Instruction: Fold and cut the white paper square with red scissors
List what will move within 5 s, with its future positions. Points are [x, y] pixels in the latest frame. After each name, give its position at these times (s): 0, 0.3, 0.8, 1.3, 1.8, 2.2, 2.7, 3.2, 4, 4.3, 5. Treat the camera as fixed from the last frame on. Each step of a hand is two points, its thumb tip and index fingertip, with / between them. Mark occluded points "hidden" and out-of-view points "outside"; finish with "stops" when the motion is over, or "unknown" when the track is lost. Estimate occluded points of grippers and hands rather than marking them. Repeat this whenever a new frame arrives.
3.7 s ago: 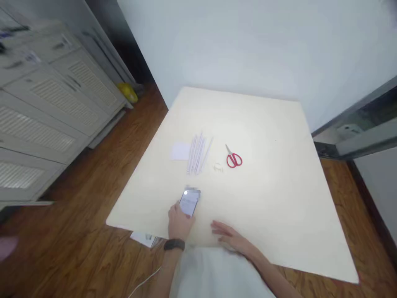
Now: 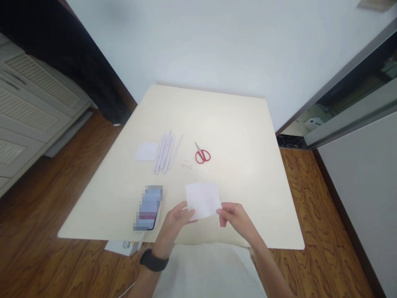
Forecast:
white paper square: [203, 200] [201, 208] [198, 206] [196, 204] [196, 206] [194, 208] [193, 209] [204, 210] [215, 211] stops
left hand: [197, 209]/[199, 203] [195, 207]/[198, 209] [189, 208]/[195, 204] [188, 209]/[194, 203] [193, 210]/[200, 208] [189, 209]/[196, 205] [192, 217]/[197, 208] [198, 223]/[199, 219] [200, 227]/[199, 228] [198, 226]/[197, 226] [196, 226]/[197, 226]
right hand: [217, 210]/[215, 215] [219, 206]/[218, 210] [208, 198]/[208, 202] [205, 205]/[200, 200] [213, 210]/[194, 200] [213, 213]/[190, 205] [213, 225]/[190, 211] [199, 218]/[199, 212] [206, 218]/[208, 207] [205, 218]/[207, 208] [204, 217]/[205, 209]

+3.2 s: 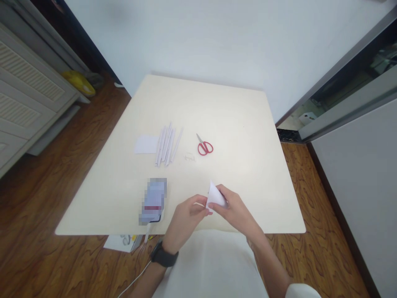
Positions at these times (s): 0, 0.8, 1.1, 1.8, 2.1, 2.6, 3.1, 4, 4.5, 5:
white paper square: [215, 196] [227, 196] [225, 196] [225, 195] [225, 195] [225, 195] [225, 196] [216, 201] stops
left hand: [210, 209]/[210, 205] [214, 211]/[213, 212] [212, 211]/[211, 211] [209, 210]/[210, 211] [209, 211]/[209, 212] [210, 211]/[210, 211] [210, 209]/[210, 212] [202, 204]/[201, 210] [200, 206]/[200, 212] [200, 206]/[199, 212]
right hand: [211, 204]/[210, 198] [221, 202]/[221, 192] [219, 202]/[220, 193] [218, 201]/[218, 193] [219, 201]/[218, 194] [219, 200]/[219, 193] [219, 202]/[218, 194] [223, 201]/[221, 199] [222, 200]/[216, 202] [222, 198]/[222, 205]

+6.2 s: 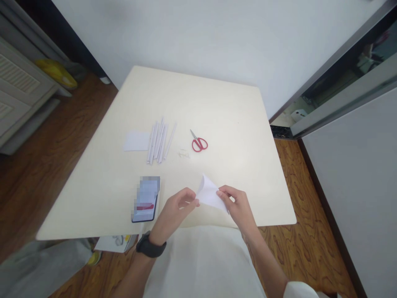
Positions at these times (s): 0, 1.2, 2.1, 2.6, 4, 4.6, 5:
white paper square: [209, 194] [214, 200] [216, 205] [212, 203] [211, 213] stops
left hand: [198, 200]/[195, 202] [202, 204]/[200, 210] [203, 208]/[202, 213] [200, 207]/[199, 212] [204, 209]/[205, 211] stops
right hand: [219, 191]/[217, 201] [217, 188]/[215, 193] [215, 189]/[216, 197] [215, 190]/[215, 197] [206, 197]/[206, 203] [209, 194]/[210, 202] [209, 193]/[208, 198]

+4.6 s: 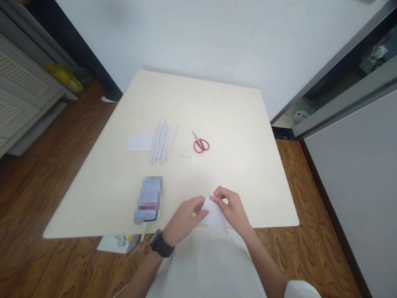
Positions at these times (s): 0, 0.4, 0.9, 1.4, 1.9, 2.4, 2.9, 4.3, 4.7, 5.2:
white paper square: [215, 215] [215, 215] [214, 214] [209, 208] [206, 214] [206, 214] [204, 207] [206, 216] [192, 209] [209, 211]
left hand: [207, 210]/[206, 214] [209, 211]/[208, 213] [208, 210]/[210, 213] [204, 206]/[205, 208] [204, 201]/[203, 206] [203, 201]/[204, 204] [196, 197]/[196, 204] [203, 211]/[205, 219] [188, 203]/[186, 208] [206, 213]/[207, 212]
right hand: [211, 195]/[212, 203] [211, 194]/[210, 199] [215, 191]/[211, 199] [210, 196]/[210, 202] [207, 201]/[208, 205] [209, 200]/[207, 202] [209, 199]/[210, 201] [217, 205]/[217, 204] [235, 192]/[233, 193] [210, 198]/[210, 201]

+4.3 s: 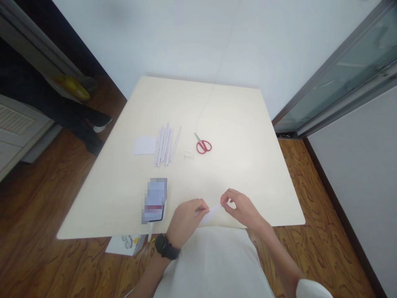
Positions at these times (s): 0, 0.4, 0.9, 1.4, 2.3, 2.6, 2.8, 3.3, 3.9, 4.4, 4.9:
white paper square: [210, 214] [196, 207] [213, 209] [212, 211] [197, 210] [195, 207] [192, 211] [192, 216] [191, 217] [196, 215] [200, 216]
red-handled scissors: [202, 145] [202, 145] [202, 145] [202, 145] [202, 145] [199, 143] [209, 156] [229, 178] [220, 195] [210, 210] [210, 216]
left hand: [207, 209]/[209, 216] [192, 201]/[191, 206] [210, 211]/[211, 209] [207, 214]/[211, 211] [198, 206]/[200, 205] [196, 203]/[197, 202] [190, 197]/[191, 204] [194, 193]/[198, 190] [197, 188]/[198, 192] [196, 188]/[194, 192] [201, 188]/[199, 192]
right hand: [220, 203]/[221, 202] [238, 190]/[236, 191] [214, 196]/[214, 199] [215, 191]/[214, 197] [203, 155]/[203, 151] [200, 154]/[201, 149] [211, 164]/[213, 159] [230, 182]/[233, 178] [219, 196]/[218, 199] [214, 211]/[214, 209] [205, 219]/[216, 217]

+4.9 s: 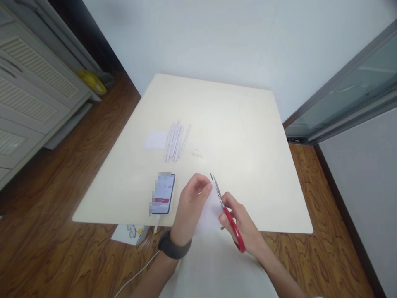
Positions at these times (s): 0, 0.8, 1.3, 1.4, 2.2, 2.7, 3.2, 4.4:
white paper square: [210, 212] [213, 216] [213, 215] [213, 215] [215, 204] [220, 184] [225, 178] [217, 224]
red-handled scissors: [226, 211] [227, 211] [225, 210] [226, 210] [239, 194] [252, 190] [263, 189] [251, 194]
left hand: [212, 185]/[210, 188] [213, 187]/[213, 191] [212, 188]/[212, 192] [213, 188]/[212, 192] [210, 196]/[218, 204] [214, 207]/[224, 221] [230, 211]/[224, 201] [218, 196]/[214, 215]
right hand: [215, 215]/[225, 215] [217, 212]/[225, 218] [218, 210]/[227, 219] [218, 209]/[226, 220] [234, 192]/[232, 202] [230, 194]/[237, 192] [231, 193]/[242, 186] [225, 200]/[236, 193]

